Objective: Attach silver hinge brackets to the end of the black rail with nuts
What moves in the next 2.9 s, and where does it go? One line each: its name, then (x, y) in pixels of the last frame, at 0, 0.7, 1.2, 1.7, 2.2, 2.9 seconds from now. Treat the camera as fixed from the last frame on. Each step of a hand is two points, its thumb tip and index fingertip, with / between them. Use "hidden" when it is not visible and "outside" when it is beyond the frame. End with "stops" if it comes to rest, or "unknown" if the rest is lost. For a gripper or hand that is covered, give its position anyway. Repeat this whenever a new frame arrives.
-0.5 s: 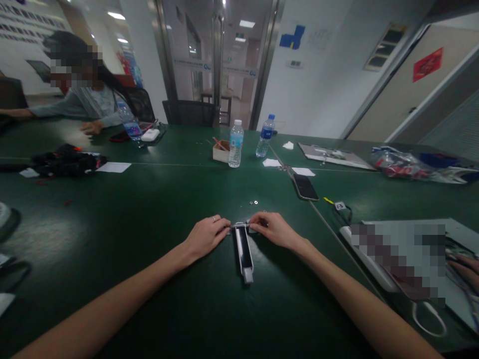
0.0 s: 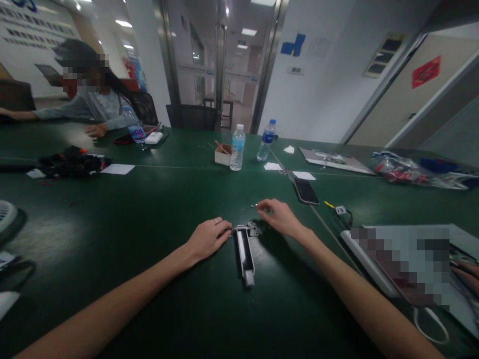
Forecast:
small silver nut: (257, 205) (234, 224) stops
right hand: (258, 213)/(255, 210) (239, 223)/(239, 225) (232, 225)/(232, 226) (247, 222)/(249, 224) (255, 229)/(254, 230) (253, 230)/(252, 230)

